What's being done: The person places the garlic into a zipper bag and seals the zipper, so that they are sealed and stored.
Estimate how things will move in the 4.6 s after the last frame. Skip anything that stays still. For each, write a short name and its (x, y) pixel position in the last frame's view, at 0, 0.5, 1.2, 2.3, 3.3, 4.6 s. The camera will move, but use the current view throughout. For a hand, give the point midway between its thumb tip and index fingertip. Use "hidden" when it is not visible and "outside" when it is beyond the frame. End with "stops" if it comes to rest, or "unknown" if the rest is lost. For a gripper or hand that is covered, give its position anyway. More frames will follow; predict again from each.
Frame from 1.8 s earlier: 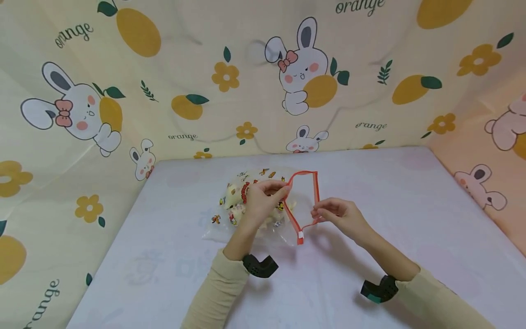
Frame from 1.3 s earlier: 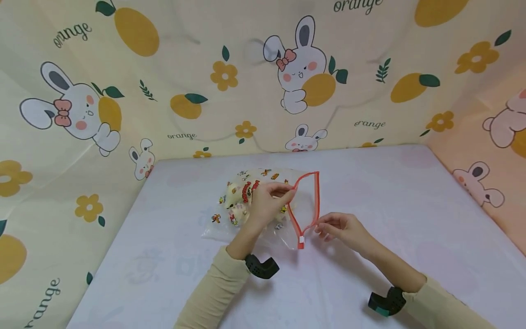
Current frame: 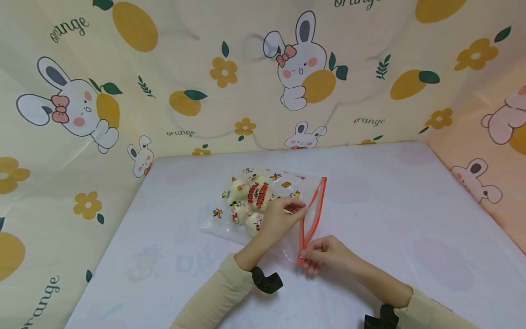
left hand: (312, 208) (303, 226) (308, 248) (321, 238) (322, 241) (323, 242)
right hand: (307, 259) (306, 261) (314, 242) (316, 236) stops

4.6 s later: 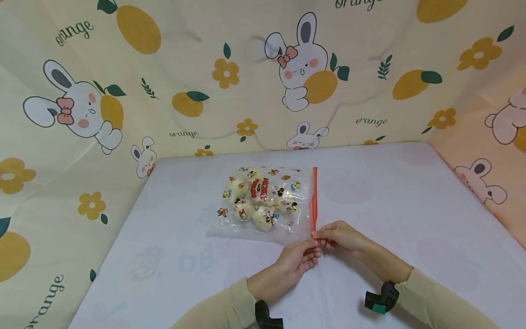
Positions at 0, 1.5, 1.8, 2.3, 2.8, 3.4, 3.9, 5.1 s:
right hand: (319, 239) (318, 234) (318, 232) (318, 229) (318, 223) (318, 218) (319, 212) (321, 196)

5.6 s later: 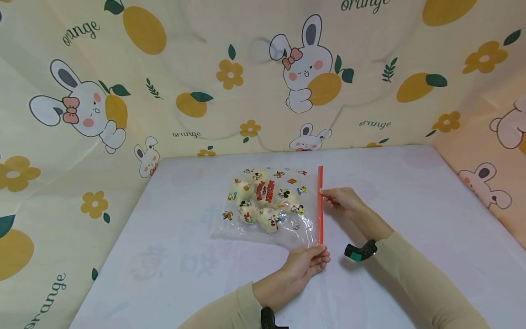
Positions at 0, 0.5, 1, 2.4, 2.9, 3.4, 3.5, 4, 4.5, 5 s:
left hand: (332, 247) (332, 247) (332, 249) (334, 250) (334, 251) (333, 251) (333, 251) (333, 251) (334, 253) (343, 250)
right hand: (325, 194) (325, 190) (326, 187) (329, 181) (329, 180) (330, 179) (330, 179) (330, 177) (332, 174) (333, 172)

